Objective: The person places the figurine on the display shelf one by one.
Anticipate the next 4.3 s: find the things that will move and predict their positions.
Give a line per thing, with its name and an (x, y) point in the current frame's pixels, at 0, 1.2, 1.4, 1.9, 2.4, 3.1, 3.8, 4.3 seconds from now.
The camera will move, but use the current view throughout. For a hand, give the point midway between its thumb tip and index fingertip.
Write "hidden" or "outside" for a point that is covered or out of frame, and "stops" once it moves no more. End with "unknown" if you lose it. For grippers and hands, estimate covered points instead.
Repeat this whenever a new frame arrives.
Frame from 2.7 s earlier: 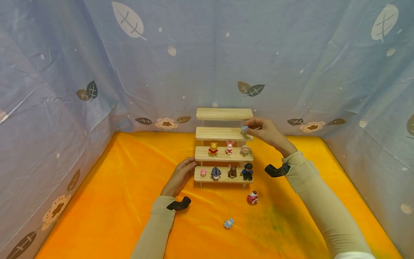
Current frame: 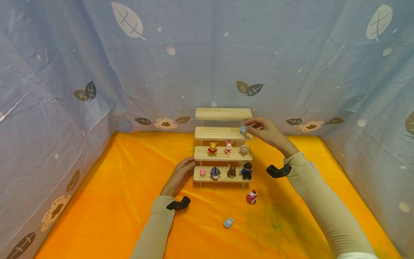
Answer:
right hand: (247, 127) (245, 145) (244, 154) (239, 178) (233, 199) (226, 217) (223, 230) (224, 233)

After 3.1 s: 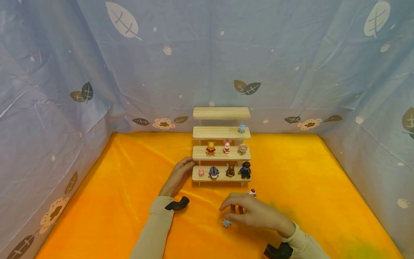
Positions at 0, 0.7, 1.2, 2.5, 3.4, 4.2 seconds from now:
small light blue figurine: (227, 223) (227, 222) (228, 223) (231, 223) (229, 199) (230, 183)
right hand: (225, 217) (222, 230) (223, 233) (229, 229) (228, 201) (229, 183)

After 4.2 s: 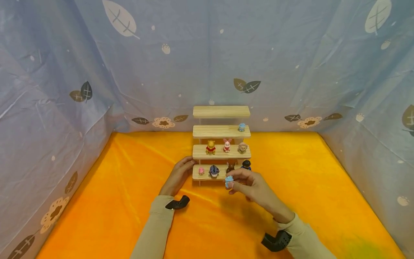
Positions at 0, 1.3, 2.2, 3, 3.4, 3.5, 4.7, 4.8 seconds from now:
small light blue figurine: (230, 182) (239, 140) (234, 109) (223, 114) (222, 121) (222, 122) (223, 127) (223, 127)
right hand: (229, 182) (242, 139) (235, 107) (223, 113) (222, 120) (222, 121) (222, 128) (222, 127)

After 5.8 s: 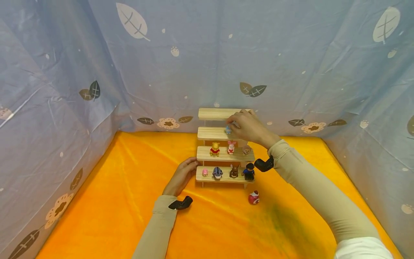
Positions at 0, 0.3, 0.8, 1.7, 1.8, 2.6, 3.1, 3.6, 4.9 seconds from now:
right hand: (229, 125) (233, 119) (246, 115) (252, 150) (253, 152) (256, 169) (257, 181) (256, 195) (254, 200)

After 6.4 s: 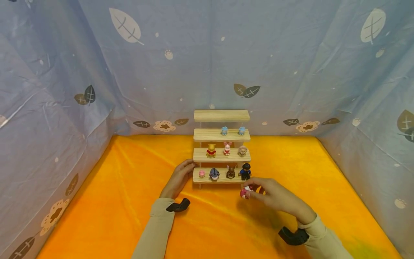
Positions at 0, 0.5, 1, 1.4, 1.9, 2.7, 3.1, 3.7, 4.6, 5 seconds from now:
pink bear figurine with white hat: (246, 192) (244, 177) (240, 167) (236, 157) (228, 135) (211, 116) (205, 120) (203, 129) stops
right hand: (246, 192) (245, 177) (242, 166) (238, 156) (229, 134) (211, 113) (205, 118) (203, 129) stops

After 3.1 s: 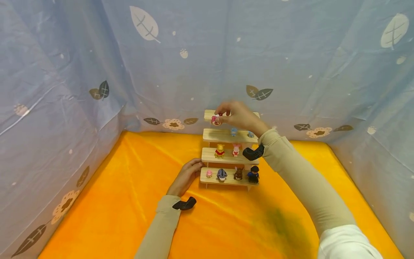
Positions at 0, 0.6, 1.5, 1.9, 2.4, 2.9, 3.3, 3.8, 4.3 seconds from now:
pink bear figurine with white hat: (216, 120) (213, 129) stops
right hand: (216, 118) (213, 129) (214, 130) (214, 130) (214, 129) (225, 123) (232, 129) (240, 151) (242, 182)

